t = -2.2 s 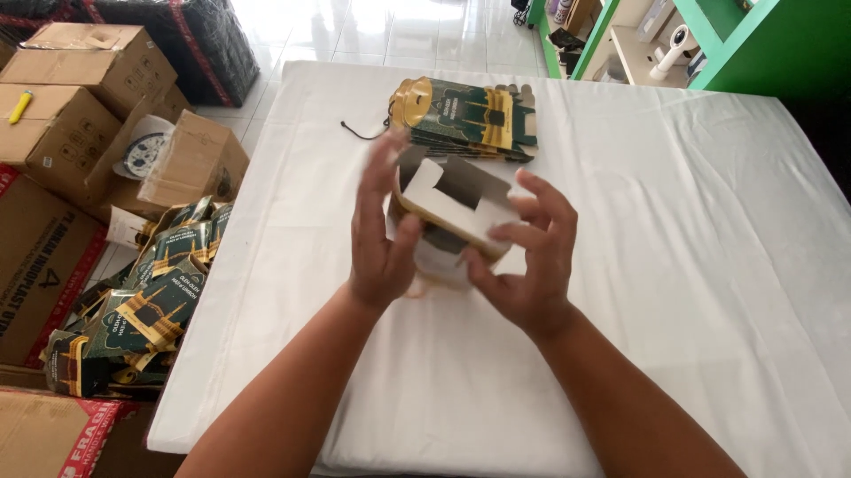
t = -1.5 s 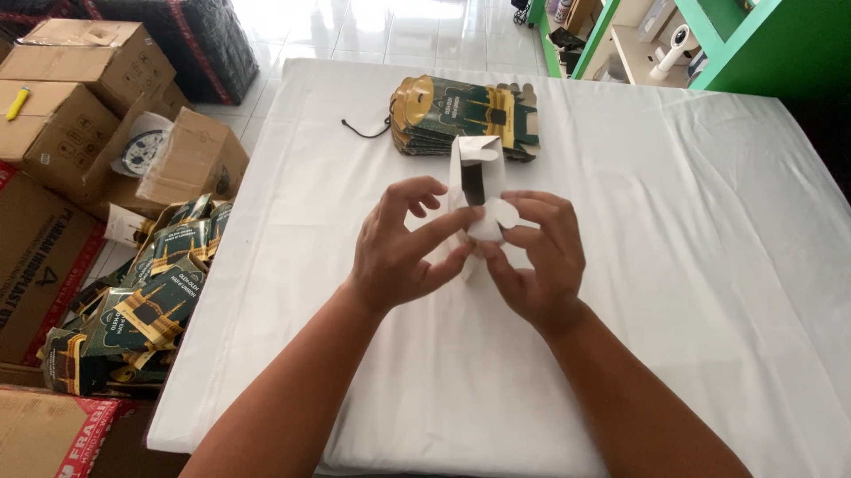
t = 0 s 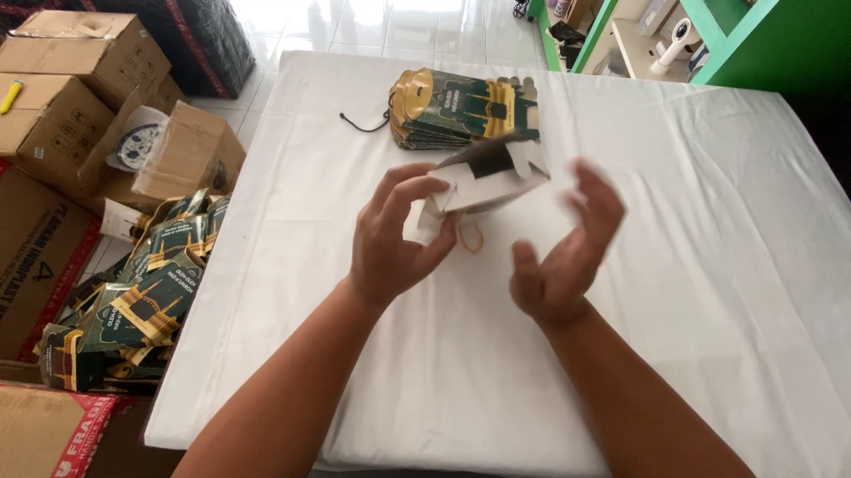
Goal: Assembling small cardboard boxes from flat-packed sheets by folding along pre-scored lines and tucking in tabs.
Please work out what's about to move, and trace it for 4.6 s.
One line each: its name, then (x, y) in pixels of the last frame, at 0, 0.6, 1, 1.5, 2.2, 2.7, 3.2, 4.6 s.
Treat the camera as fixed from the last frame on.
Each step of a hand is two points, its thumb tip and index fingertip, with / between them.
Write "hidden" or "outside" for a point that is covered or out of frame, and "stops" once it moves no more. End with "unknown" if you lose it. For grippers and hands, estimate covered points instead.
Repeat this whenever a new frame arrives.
white and gold cardboard gift box: (476, 189) (493, 206) (494, 208) (496, 207) (469, 212) (452, 202) (469, 184) (482, 214)
left hand: (451, 213)/(443, 185) (470, 235)/(445, 226) (471, 230)/(442, 233) (473, 229)/(444, 236) (466, 226)/(475, 213) (464, 222)/(455, 210) (437, 192)/(431, 162) (485, 274)/(482, 222)
right hand: (518, 249)/(567, 192) (486, 212)/(494, 210) (491, 207)/(494, 220) (494, 216)/(496, 225) (482, 215)/(487, 196) (462, 238)/(482, 189) (512, 201)/(521, 172) (484, 225)/(512, 192)

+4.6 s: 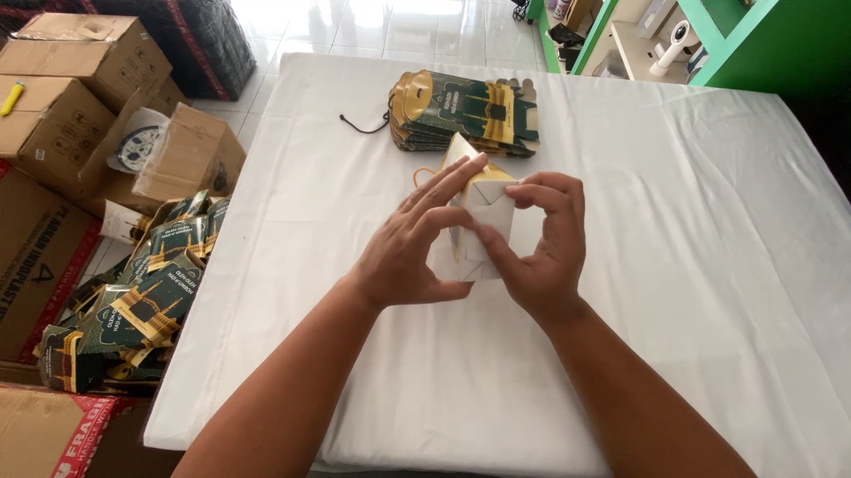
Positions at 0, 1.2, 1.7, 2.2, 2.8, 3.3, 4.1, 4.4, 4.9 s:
white and gold cardboard gift box: (481, 215) (466, 204) (475, 223) (479, 205) (488, 145) (467, 207) (465, 225) stops
left hand: (484, 274)/(481, 223) (447, 226)/(433, 157) (437, 263)/(451, 196) (465, 222)/(440, 171) (416, 170)/(422, 163) (496, 268)/(433, 140) (463, 261)/(446, 171) (467, 263)/(447, 174) (472, 263)/(451, 174)
right hand: (483, 225)/(511, 193) (488, 233)/(518, 175) (501, 250)/(515, 195) (500, 226)/(561, 172) (515, 190)/(570, 148) (504, 213)/(515, 152) (544, 211)/(532, 217) (609, 185)/(605, 184) (523, 241)/(510, 190)

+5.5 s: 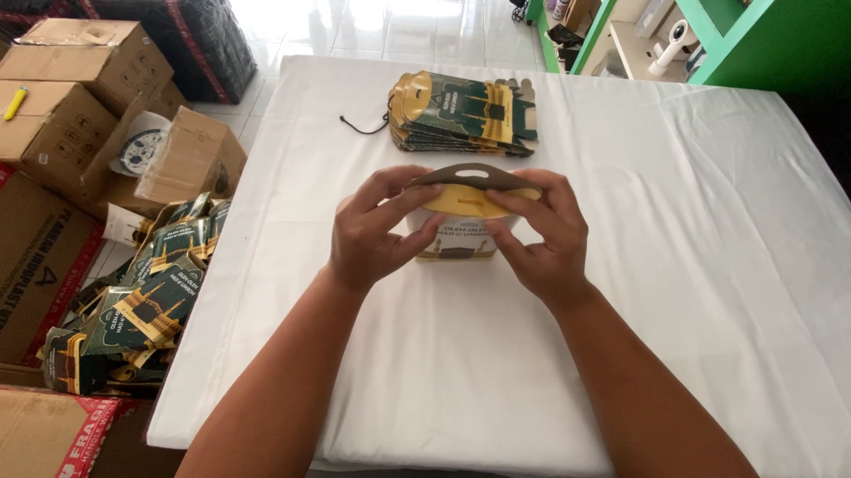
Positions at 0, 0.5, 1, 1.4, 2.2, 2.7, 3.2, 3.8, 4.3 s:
white and gold cardboard gift box: (465, 212) (465, 217) (464, 218) (471, 227) (472, 228) (463, 188) (227, 95) hidden hidden
left hand: (447, 211)/(443, 190) (438, 208)/(431, 187) (443, 211)/(432, 177) (416, 189)/(442, 192) (430, 192)/(461, 198) (449, 204)/(419, 175) (210, 138)/(172, 117) (124, 198)/(119, 185) (453, 220)/(451, 197)
right hand: (491, 220)/(493, 193) (498, 214)/(511, 183) (489, 215)/(513, 181) (537, 204)/(540, 165) (535, 198)/(494, 202) (481, 193)/(482, 209) (519, 202)/(495, 214) (477, 216)/(460, 237) (493, 207)/(472, 224)

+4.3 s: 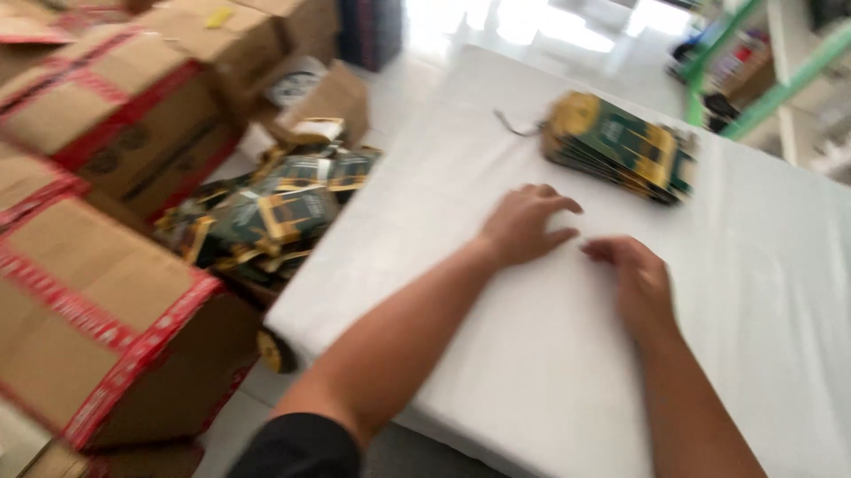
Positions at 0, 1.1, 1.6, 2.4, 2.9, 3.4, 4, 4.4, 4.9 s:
green and gold cardboard gift box: (622, 137) (671, 168) (633, 199) (638, 210) (645, 208) (637, 226) (632, 217) (652, 213) (648, 211)
left hand: (571, 233)/(576, 211) (540, 162)/(554, 159) (596, 209)/(592, 190) (616, 315)/(618, 166) (630, 279)/(603, 155) (585, 234)/(592, 223) (587, 191)/(598, 179) (613, 259)/(630, 218) (606, 252)/(617, 220)
right hand: (622, 233)/(588, 244) (720, 188)/(737, 187) (644, 220)/(628, 209) (635, 250)/(612, 202) (638, 243)/(649, 223) (625, 246)/(616, 232) (635, 275)/(619, 233) (627, 275)/(667, 228) (609, 256)/(620, 229)

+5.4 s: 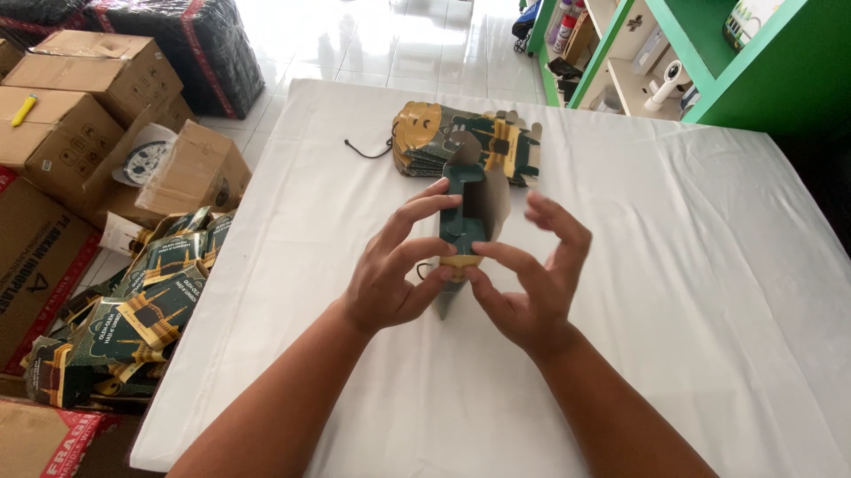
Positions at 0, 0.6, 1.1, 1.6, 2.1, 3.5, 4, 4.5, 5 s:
green and gold cardboard gift box: (468, 226) (477, 221) (464, 234) (466, 237) (466, 230) (482, 241) (483, 238) (461, 232) (459, 236)
left hand: (457, 270)/(457, 254) (426, 236)/(434, 186) (471, 296)/(467, 236) (459, 275)/(448, 246) (457, 274)/(459, 260) (469, 273)/(445, 246) (465, 267)/(438, 255) (429, 247)/(460, 232) (467, 261)/(468, 241)
right hand: (468, 266)/(479, 252) (518, 233)/(523, 206) (477, 280)/(463, 249) (474, 268)/(496, 250) (465, 269)/(460, 262) (469, 246)/(474, 249) (474, 249)/(486, 262) (503, 242)/(477, 214) (475, 247)/(472, 217)

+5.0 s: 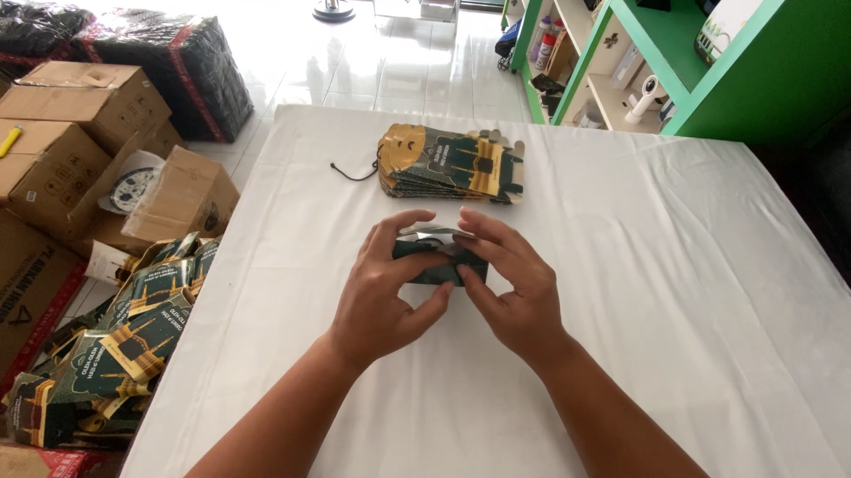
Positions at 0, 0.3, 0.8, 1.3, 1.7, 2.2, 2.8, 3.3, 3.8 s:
green and gold cardboard gift box: (440, 258) (431, 251) (446, 233) (434, 243) (460, 275) (462, 274) (453, 259) stops
left hand: (449, 282)/(449, 262) (441, 271)/(437, 262) (419, 253)/(413, 224) (419, 288)/(390, 202) (470, 332)/(457, 273) (463, 323)/(451, 273) (470, 312)/(442, 257) (448, 303)/(427, 234) (461, 303)/(434, 245)
right hand: (457, 268)/(453, 238) (442, 285)/(450, 231) (479, 254)/(487, 224) (429, 305)/(460, 253) (515, 298)/(477, 241) (465, 273)/(478, 235) (450, 321)/(492, 210) (463, 294)/(476, 221) (468, 295)/(483, 249)

